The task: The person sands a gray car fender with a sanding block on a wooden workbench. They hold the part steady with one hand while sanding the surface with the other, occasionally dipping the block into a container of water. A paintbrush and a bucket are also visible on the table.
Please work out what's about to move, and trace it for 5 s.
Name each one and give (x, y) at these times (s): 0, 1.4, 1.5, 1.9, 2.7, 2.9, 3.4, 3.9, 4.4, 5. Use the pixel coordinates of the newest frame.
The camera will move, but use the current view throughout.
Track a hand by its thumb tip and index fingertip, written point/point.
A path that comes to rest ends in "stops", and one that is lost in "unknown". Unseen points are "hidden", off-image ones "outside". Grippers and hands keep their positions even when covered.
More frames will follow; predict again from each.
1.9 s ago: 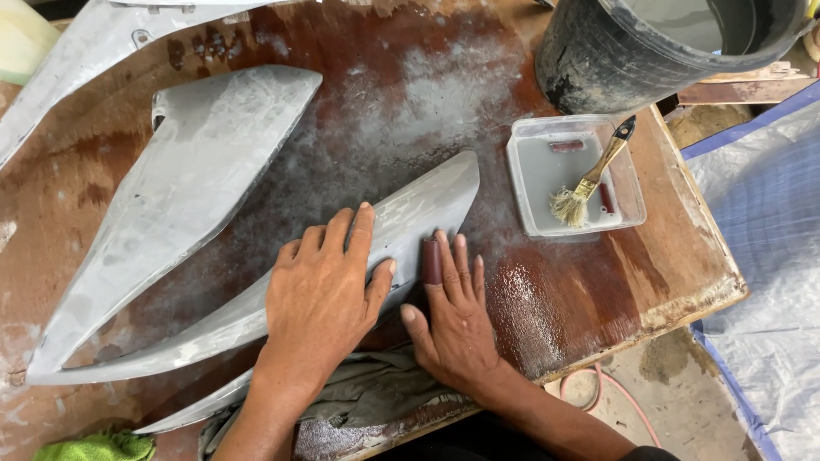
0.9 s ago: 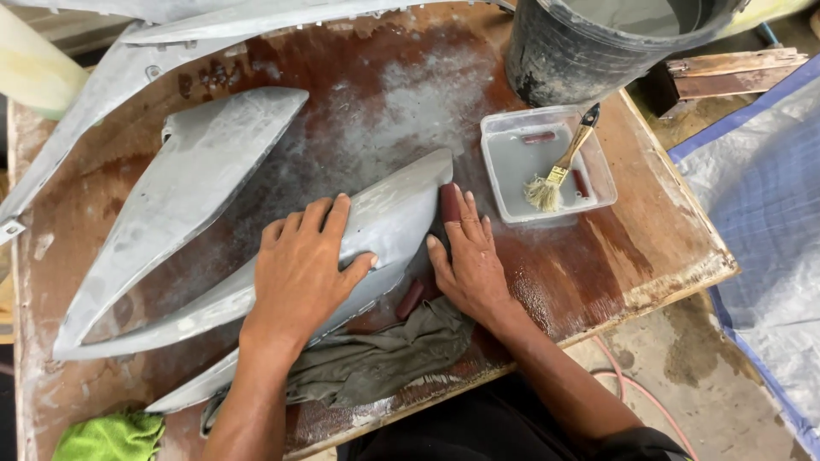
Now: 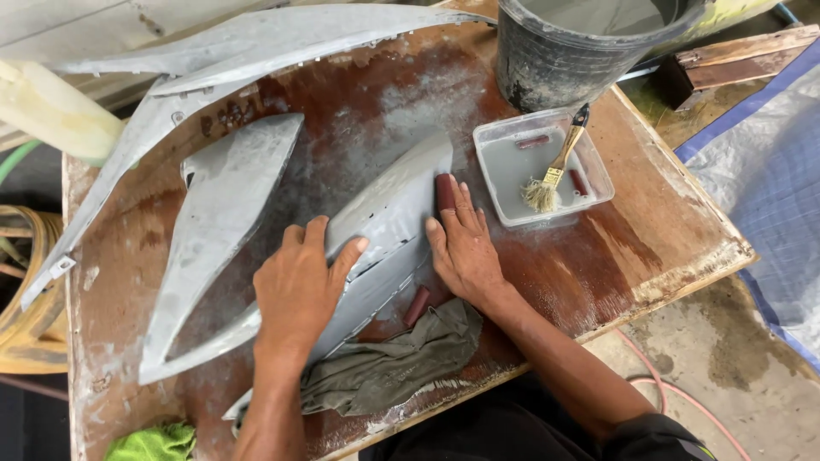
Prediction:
gray V-shaped fender panel: (378, 218) (372, 204) stops
maroon sandpaper roll: (445, 192) (428, 188) (418, 191) (426, 189) (425, 192) (395, 206) (405, 197) (418, 192) (429, 183) (403, 192)
left hand: (362, 241)/(323, 225) (357, 228)/(320, 207) (356, 229)/(319, 208) (355, 229)/(319, 207) (363, 236)/(340, 199) stops
right hand: (431, 222)/(437, 197) (411, 219)/(430, 183) (400, 222)/(404, 196) (411, 220)/(429, 182) (403, 226)/(423, 189) (379, 246)/(393, 200) (391, 233)/(405, 187) (402, 225)/(420, 188) (411, 215)/(428, 181) (385, 229)/(403, 182)

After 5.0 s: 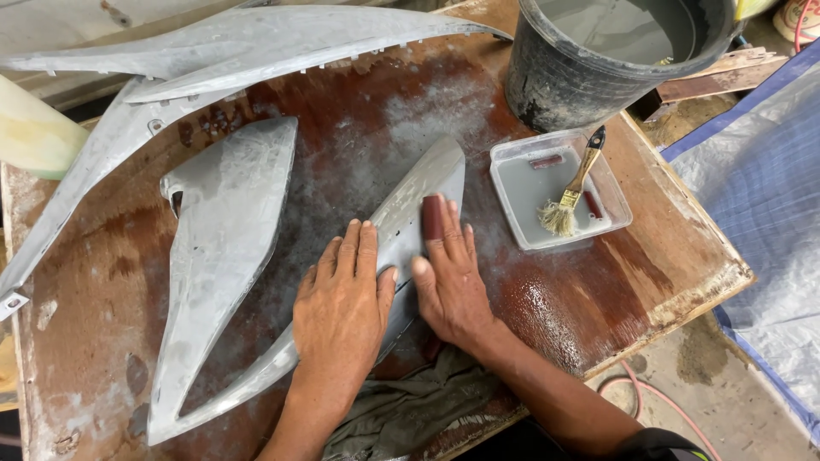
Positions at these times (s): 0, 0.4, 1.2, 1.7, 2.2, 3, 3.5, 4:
maroon sandpaper roll: (432, 218) (444, 218) (453, 215) (439, 226) (447, 228) (448, 250) (434, 264) (438, 245)
right hand: (416, 261)/(429, 206) (429, 257)/(447, 204) (438, 251)/(441, 221) (426, 268)/(442, 216) (432, 265)/(448, 218) (433, 285)/(440, 283) (421, 301)/(428, 262) (425, 280)/(432, 237)

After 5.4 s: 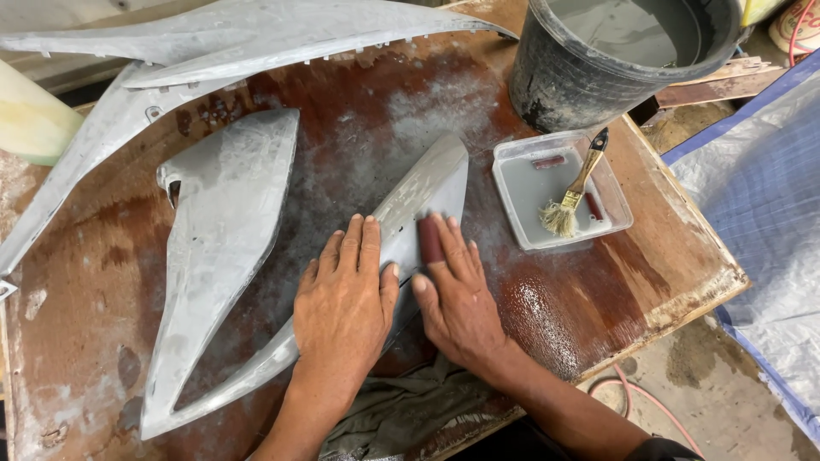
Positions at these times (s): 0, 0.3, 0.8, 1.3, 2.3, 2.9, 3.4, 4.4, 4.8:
gray V-shaped fender panel: (400, 225) (400, 224) (401, 227) (400, 227) (404, 230) (406, 231) (413, 236) (413, 236) (396, 228)
maroon sandpaper roll: (429, 239) (432, 235) (435, 226) (422, 249) (448, 217) (467, 218) (550, 181) (460, 218) (394, 264)
left hand: (390, 267)/(365, 222) (389, 268)/(366, 222) (390, 268)/(366, 223) (390, 268)/(365, 223) (390, 269)/(368, 225) (422, 275)/(395, 223) (514, 259)/(511, 217) (402, 243)/(396, 205) (353, 255)/(331, 237)
right hand: (417, 279)/(421, 245) (418, 271)/(423, 233) (421, 263)/(429, 219) (406, 292)/(415, 239) (437, 255)/(447, 207) (459, 258)/(461, 209) (541, 212)/(540, 213) (453, 263)/(448, 209) (385, 314)/(384, 252)

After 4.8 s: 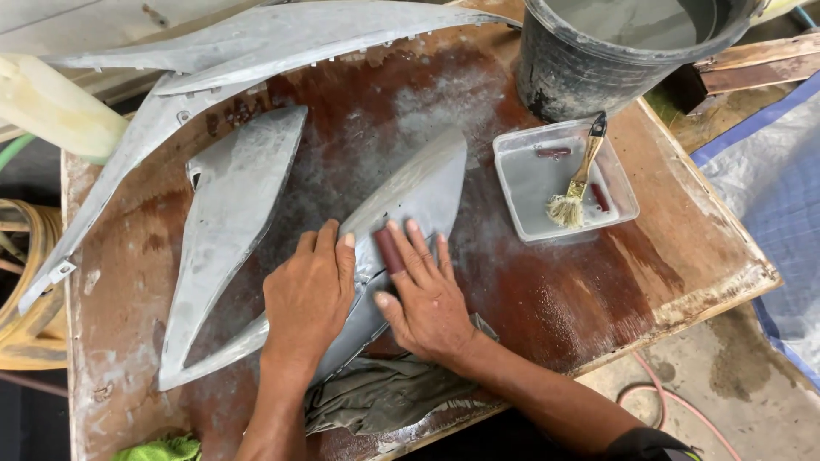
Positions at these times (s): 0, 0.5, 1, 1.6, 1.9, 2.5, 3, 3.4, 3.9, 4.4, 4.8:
gray V-shaped fender panel: (388, 215) (381, 222) (371, 224) (367, 221) (366, 221) (368, 219) (368, 221) (370, 221) (372, 221) stops
maroon sandpaper roll: (389, 250) (402, 237) (394, 266) (401, 266) (398, 269) (376, 281) (383, 260) (390, 244) (386, 256) (427, 256) (418, 254)
left hand: (347, 238)/(334, 224) (342, 242)/(330, 228) (339, 245)/(328, 226) (336, 248)/(338, 226) (326, 248)/(340, 226) (332, 252)/(341, 230) (332, 252)/(342, 229) (337, 254)/(344, 229) (342, 254)/(342, 226) (343, 253)/(343, 225) (355, 266)/(343, 226)
right hand: (379, 295)/(381, 238) (396, 274)/(394, 224) (400, 280)/(385, 268) (410, 269)/(392, 266) (408, 273)/(387, 269) (385, 294)/(365, 284) (398, 270)/(374, 261) (402, 259)/(376, 244) (397, 271)/(375, 260) (431, 269)/(419, 259) (423, 265)/(408, 252)

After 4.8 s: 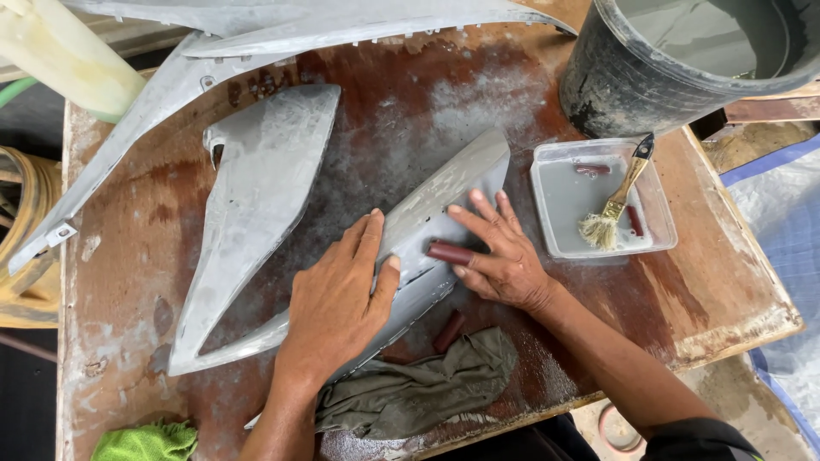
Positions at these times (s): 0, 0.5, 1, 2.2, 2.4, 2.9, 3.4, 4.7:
maroon sandpaper roll: (450, 254) (434, 255) (442, 238) (513, 184) (513, 184) (503, 193) (490, 215) (444, 263)
left hand: (388, 263)/(375, 217) (398, 270)/(377, 217) (405, 272)/(377, 215) (393, 252)/(370, 216) (395, 256)/(369, 216) (412, 289)/(372, 216) (396, 265)/(371, 217) (404, 295)/(375, 217)
right hand: (454, 266)/(439, 250) (437, 269)/(420, 254) (444, 254)/(430, 239) (508, 209)/(499, 183) (508, 211)/(499, 185) (500, 216)/(490, 189) (476, 234)/(474, 212) (459, 273)/(437, 267)

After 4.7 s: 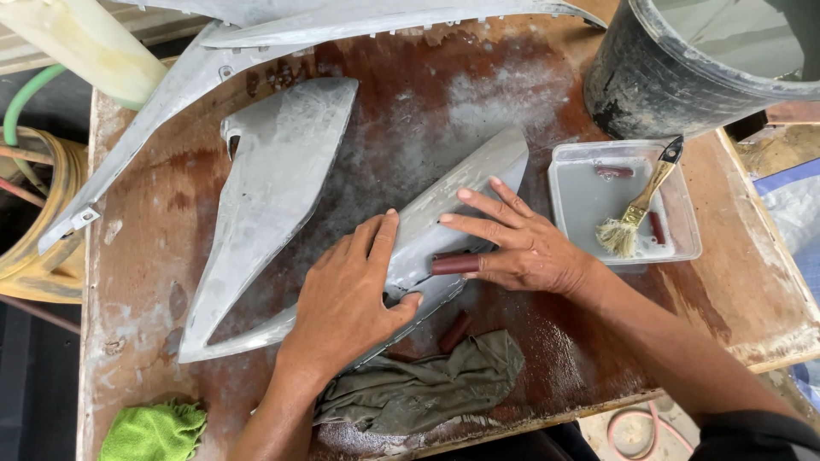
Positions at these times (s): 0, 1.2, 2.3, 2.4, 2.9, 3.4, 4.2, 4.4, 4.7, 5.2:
maroon sandpaper roll: (455, 264) (434, 271) (439, 262) (447, 258) (456, 253) (446, 253) (445, 242) (427, 264) (421, 265) (435, 227)
left hand: (412, 295)/(386, 215) (413, 299)/(388, 214) (414, 297)/(391, 213) (416, 298)/(391, 214) (413, 296)/(392, 213) (414, 295)/(391, 213) (415, 295)/(390, 211) (418, 299)/(385, 209) (416, 297)/(383, 205) (420, 307)/(374, 199)
right hand: (470, 275)/(447, 268) (453, 280)/(427, 275) (443, 276)/(433, 265) (451, 272)/(438, 259) (455, 266)/(443, 250) (448, 269)/(433, 249) (442, 260)/(433, 241) (429, 281)/(418, 259) (422, 282)/(410, 259) (433, 244)/(429, 234)

